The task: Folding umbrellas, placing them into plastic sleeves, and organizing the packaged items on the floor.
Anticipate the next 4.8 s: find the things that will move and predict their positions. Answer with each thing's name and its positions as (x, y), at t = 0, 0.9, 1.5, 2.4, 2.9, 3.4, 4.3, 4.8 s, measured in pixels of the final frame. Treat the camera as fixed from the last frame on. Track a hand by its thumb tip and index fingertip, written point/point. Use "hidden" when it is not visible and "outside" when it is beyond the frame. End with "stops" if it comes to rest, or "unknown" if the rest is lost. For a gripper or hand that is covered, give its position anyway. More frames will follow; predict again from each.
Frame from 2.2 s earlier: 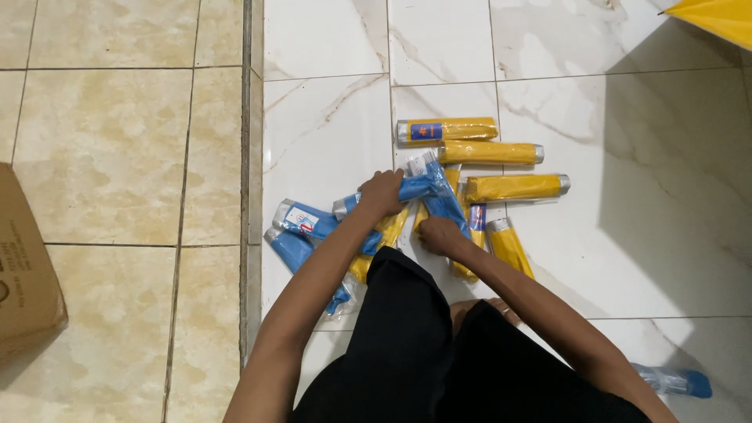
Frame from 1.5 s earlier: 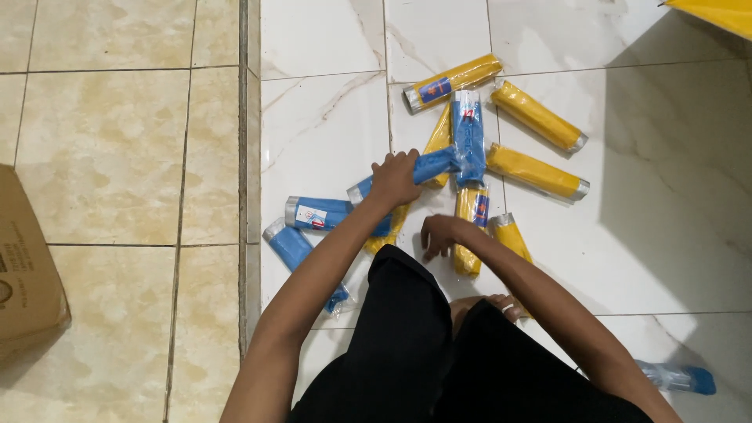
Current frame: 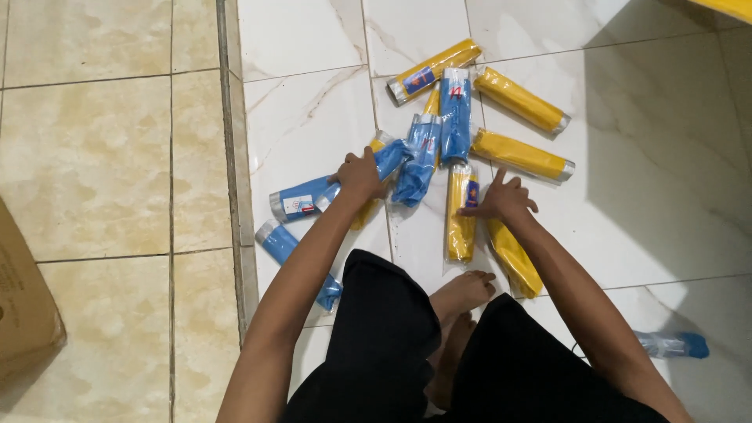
blue fabric umbrella sleeve: (364, 175) (375, 113) (306, 167) (402, 112) (605, 180) (689, 357) (680, 365) (736, 386)
clear printed plastic wrapper: (364, 175) (376, 111) (303, 165) (401, 104) (644, 173) outside (712, 329) (691, 312)
wrapped yellow sleeve with label: (462, 213) (445, 206) stops
wrapped yellow sleeve: (512, 253) (482, 180) (483, 174) stops
wrapped yellow sleeve: (371, 188) (401, 169) stops
wrapped blue sleeve: (315, 196) (401, 184) stops
wrapped blue sleeve: (296, 264) (296, 264) (296, 264) (418, 153) (440, 140) stops
left hand: (385, 189)/(369, 162) (401, 96)/(359, 101) (309, 170)/(291, 159) (416, 117)/(394, 94) (638, 188)/(615, 164) outside/(738, 300) (689, 254)/(665, 245) (686, 313)/(654, 336)
right hand: (457, 215)/(506, 171) (454, 142)/(477, 123) (323, 233)/(332, 205) (431, 140)/(429, 136) (607, 209)/(606, 205) (661, 379)/(659, 358) (674, 407)/(670, 399) outside

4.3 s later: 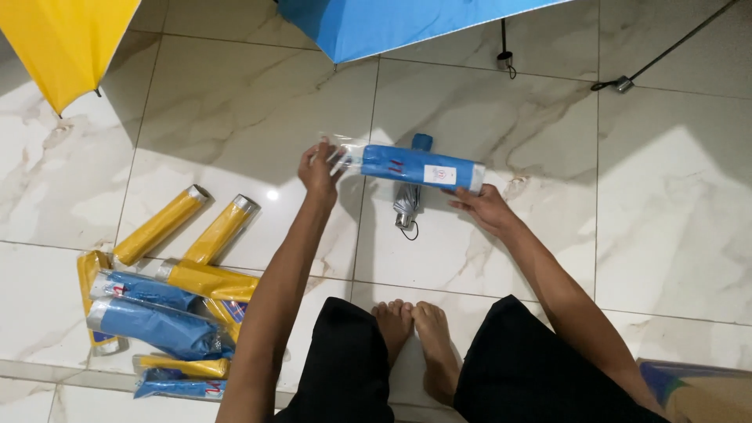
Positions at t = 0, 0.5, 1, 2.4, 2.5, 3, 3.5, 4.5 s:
blue fabric umbrella sleeve: (421, 168) (432, 146) (399, 163) (425, 193) (426, 192) (426, 182) (405, 164) (407, 179)
clear printed plastic wrapper: (374, 160) (344, 186) stops
left hand: (325, 136)/(321, 143) (370, 159)/(398, 174) (390, 125)/(386, 126) (424, 166)/(431, 168) (421, 165)/(429, 170) (408, 145)/(418, 152) (415, 145)/(418, 159) (421, 173)/(418, 167)
right hand: (452, 186)/(449, 182) (471, 151)/(462, 147) (447, 183)/(430, 189) (453, 171)/(447, 175) (455, 165)/(449, 172) (430, 196)/(425, 187) (412, 178)/(408, 183) (420, 182)/(424, 166)

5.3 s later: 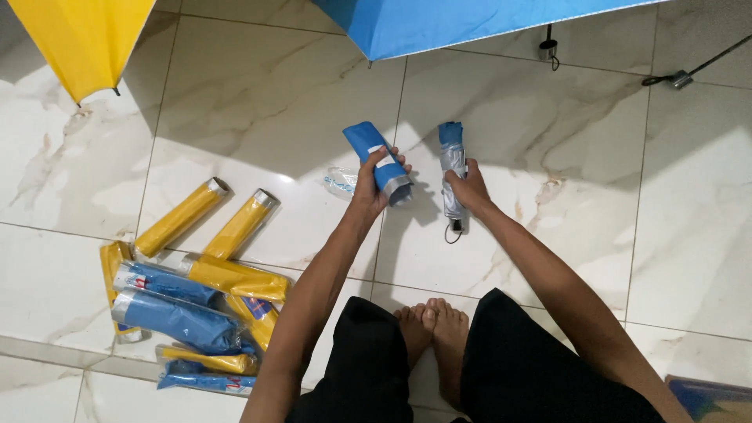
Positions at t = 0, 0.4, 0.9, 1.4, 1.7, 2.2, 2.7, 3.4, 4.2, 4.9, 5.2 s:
blue fabric umbrella sleeve: (378, 161) (368, 150) (367, 141) (366, 137) (378, 130) (396, 124) (345, 132) (344, 128) (348, 129) (347, 123) (352, 123)
folded silver and blue umbrella: (454, 174) (448, 187) (453, 187) (453, 197) (459, 205) (464, 204) (436, 177) (430, 161) (430, 159) (429, 156) (430, 152)
left hand: (389, 148)/(393, 147) (378, 134)/(379, 138) (384, 132)/(392, 132) (367, 130)/(397, 129) (380, 127)/(414, 128) (435, 145)/(427, 142) (390, 131)/(375, 138) (380, 126)/(378, 134) (385, 128)/(384, 135) (387, 120)/(388, 129) (396, 124)/(393, 127)
right hand: (440, 176)/(455, 163) (442, 200)/(447, 174) (440, 201)/(441, 180) (439, 203)/(437, 184) (442, 188)/(437, 187) (443, 198)/(435, 202) (452, 215)/(457, 185) (461, 192)/(468, 173) (471, 168)/(464, 204) (453, 184)/(460, 173) (457, 182)/(457, 186)

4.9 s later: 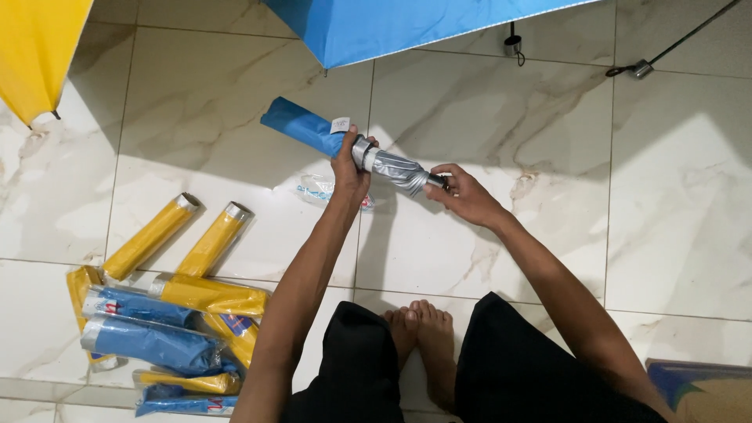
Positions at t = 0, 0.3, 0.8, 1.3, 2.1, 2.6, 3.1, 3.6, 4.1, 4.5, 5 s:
blue fabric umbrella sleeve: (315, 130) (320, 131) (323, 131) (327, 129) (335, 127) (339, 128) (337, 130) (339, 131) (342, 131) (349, 133) (348, 133)
folded silver and blue umbrella: (387, 166) (385, 163) (384, 160) (384, 158) (383, 157) (382, 155) (377, 153) (378, 153) (373, 151) stops
left hand: (355, 126)/(358, 134) (365, 129)/(362, 132) (370, 130)/(369, 136) (378, 130)/(373, 135) (386, 130)/(381, 136) (392, 130)/(387, 136) (391, 131)/(382, 136) (394, 133)/(386, 136) (393, 133)/(389, 139) (400, 135)/(396, 142) (399, 136)/(397, 141)
right hand: (424, 188)/(432, 176) (427, 186)/(428, 189) (428, 185)/(429, 195) (432, 191)/(434, 176) (425, 182)/(429, 176) (424, 184)/(425, 194) (427, 190)/(430, 177) (421, 190)/(428, 172) (415, 207)/(431, 165) (426, 172)/(421, 198) (417, 184)/(424, 177)

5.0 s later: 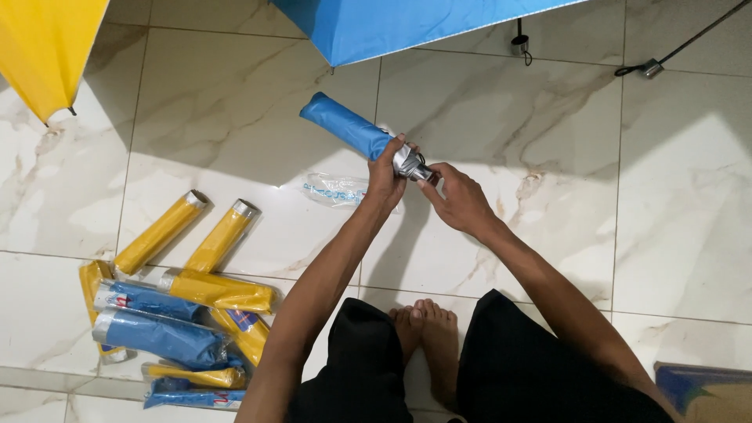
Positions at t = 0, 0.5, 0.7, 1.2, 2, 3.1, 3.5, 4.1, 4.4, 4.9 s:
blue fabric umbrella sleeve: (355, 132) (358, 132) (368, 134) (371, 133) (386, 137) (411, 168) stops
clear printed plastic wrapper: (340, 192) (340, 192) (340, 192) (340, 192) (340, 192) (340, 192) (340, 192) (340, 192) (340, 192) (293, 170)
folded silver and blue umbrella: (378, 147) (376, 144) (379, 142) (380, 140) (390, 141) (412, 174) (414, 177) stops
left hand: (405, 134)/(403, 140) (408, 135)/(406, 141) (416, 139)/(414, 143) (420, 137)/(418, 143) (397, 131)/(428, 148) (409, 169)/(424, 186) (420, 171)/(422, 187) (404, 175)/(431, 200) (382, 199)/(388, 225) (335, 185)/(305, 203)
right hand: (423, 183)/(429, 175) (420, 180)/(429, 173) (431, 165)/(422, 188) (419, 177)/(430, 174) (418, 183)/(440, 171) (421, 183)/(423, 195) (415, 181)/(419, 174) (406, 172)/(407, 187) (413, 183)/(422, 186) (408, 186)/(426, 180)

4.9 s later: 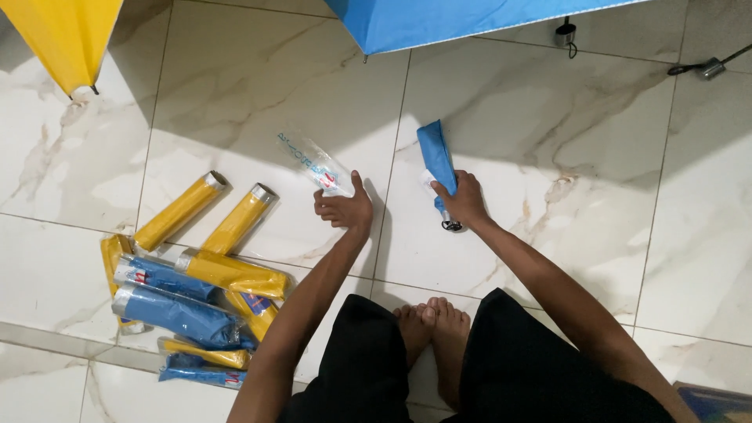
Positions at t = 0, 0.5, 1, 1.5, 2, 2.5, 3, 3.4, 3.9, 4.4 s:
clear printed plastic wrapper: (317, 163) (382, 167) (451, 172) (449, 176) (452, 192) (438, 188) (455, 193) (448, 196) (470, 198) (460, 190)
left hand: (355, 175)/(323, 192) (403, 193)/(387, 178) (420, 180)/(410, 163) (429, 128)/(433, 125) (440, 138)/(437, 137) (438, 142)/(433, 142) (429, 132)/(424, 136) (412, 124)/(409, 130) (440, 133)/(439, 132) (410, 122)/(414, 127)
right hand: (431, 182)/(450, 176) (430, 176)/(450, 160) (450, 156)/(450, 148) (438, 167)/(442, 148) (453, 141)/(454, 137) (453, 145)/(453, 142) (474, 124)/(465, 135) (445, 143)/(451, 133) (440, 152)/(444, 134) (441, 169)/(441, 157)

